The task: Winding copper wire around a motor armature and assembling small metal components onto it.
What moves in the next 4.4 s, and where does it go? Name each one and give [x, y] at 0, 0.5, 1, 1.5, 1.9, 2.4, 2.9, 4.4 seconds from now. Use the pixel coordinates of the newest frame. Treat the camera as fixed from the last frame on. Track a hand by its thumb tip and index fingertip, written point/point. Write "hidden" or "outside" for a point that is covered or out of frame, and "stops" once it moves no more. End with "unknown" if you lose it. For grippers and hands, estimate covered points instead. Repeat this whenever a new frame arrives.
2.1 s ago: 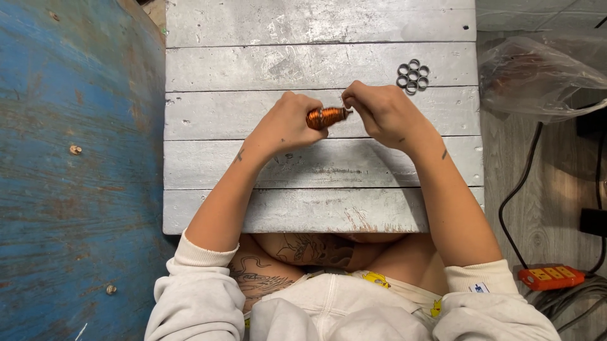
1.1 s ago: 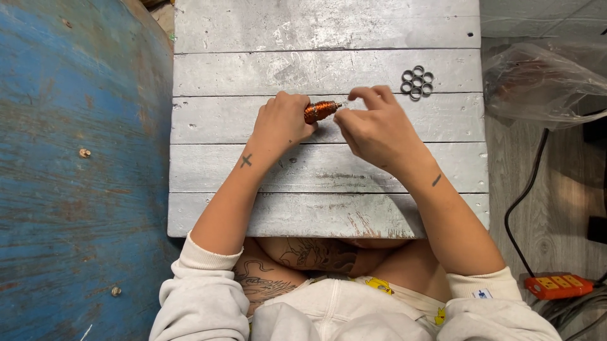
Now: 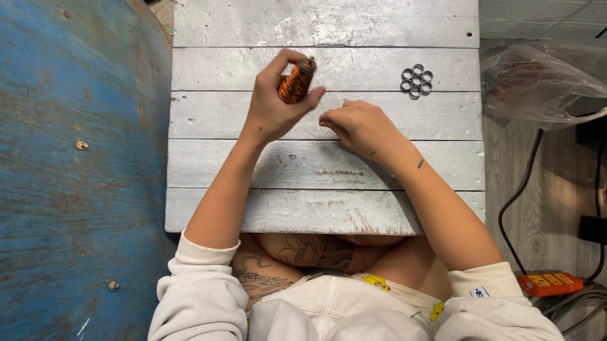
motor armature wound with copper wire: [293, 88] [262, 65] [222, 50] [181, 40] [174, 43] [244, 57] [306, 75] [306, 81]
left hand: [327, 93]/[311, 67] [291, 61]/[281, 76] [247, 36]/[245, 48] [192, 24]/[198, 38] [182, 27]/[194, 46] [269, 45]/[265, 60] [324, 72]/[316, 71] [322, 96]/[321, 90]
right hand: [327, 126]/[325, 123] [338, 124]/[322, 118] [353, 99]/[326, 78] [363, 87]/[356, 95] [361, 80]/[359, 100] [394, 79]/[395, 31] [432, 112]/[413, 20] [341, 127]/[331, 122]

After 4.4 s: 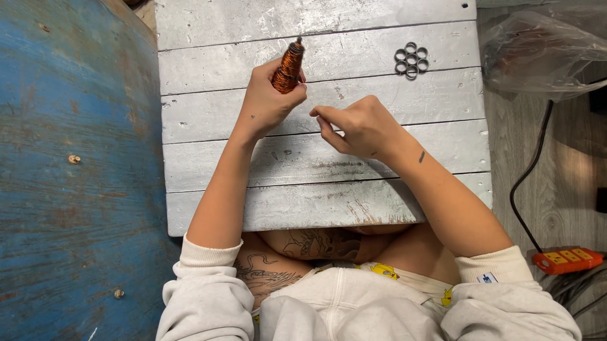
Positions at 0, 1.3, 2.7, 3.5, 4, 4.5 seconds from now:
motor armature wound with copper wire: [285, 76] [283, 72] [309, 101] [297, 88] [306, 98] [307, 85]
left hand: [304, 89]/[302, 84] [301, 79]/[300, 66] [298, 109]/[303, 94] [313, 97]/[312, 65] [309, 106]/[316, 70] [310, 96]/[311, 65]
right hand: [326, 120]/[315, 115] [320, 126]/[315, 132] [329, 119]/[334, 127] [331, 111]/[330, 117] [326, 116]/[332, 123] [328, 111]/[335, 119]

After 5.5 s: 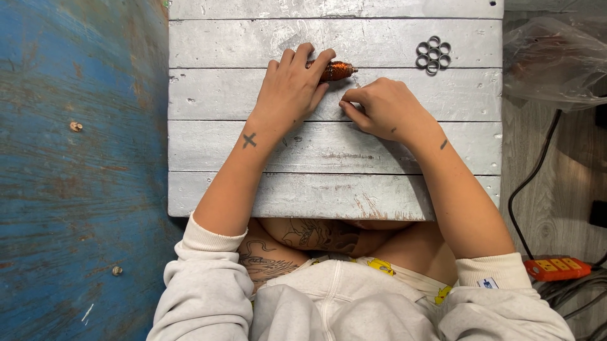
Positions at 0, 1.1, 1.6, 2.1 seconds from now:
left hand: [321, 81]/[329, 50] [337, 64]/[334, 24] unknown
right hand: [350, 106]/[349, 106] [405, 59]/[415, 104] [345, 98]/[387, 32] [357, 107]/[383, 45]

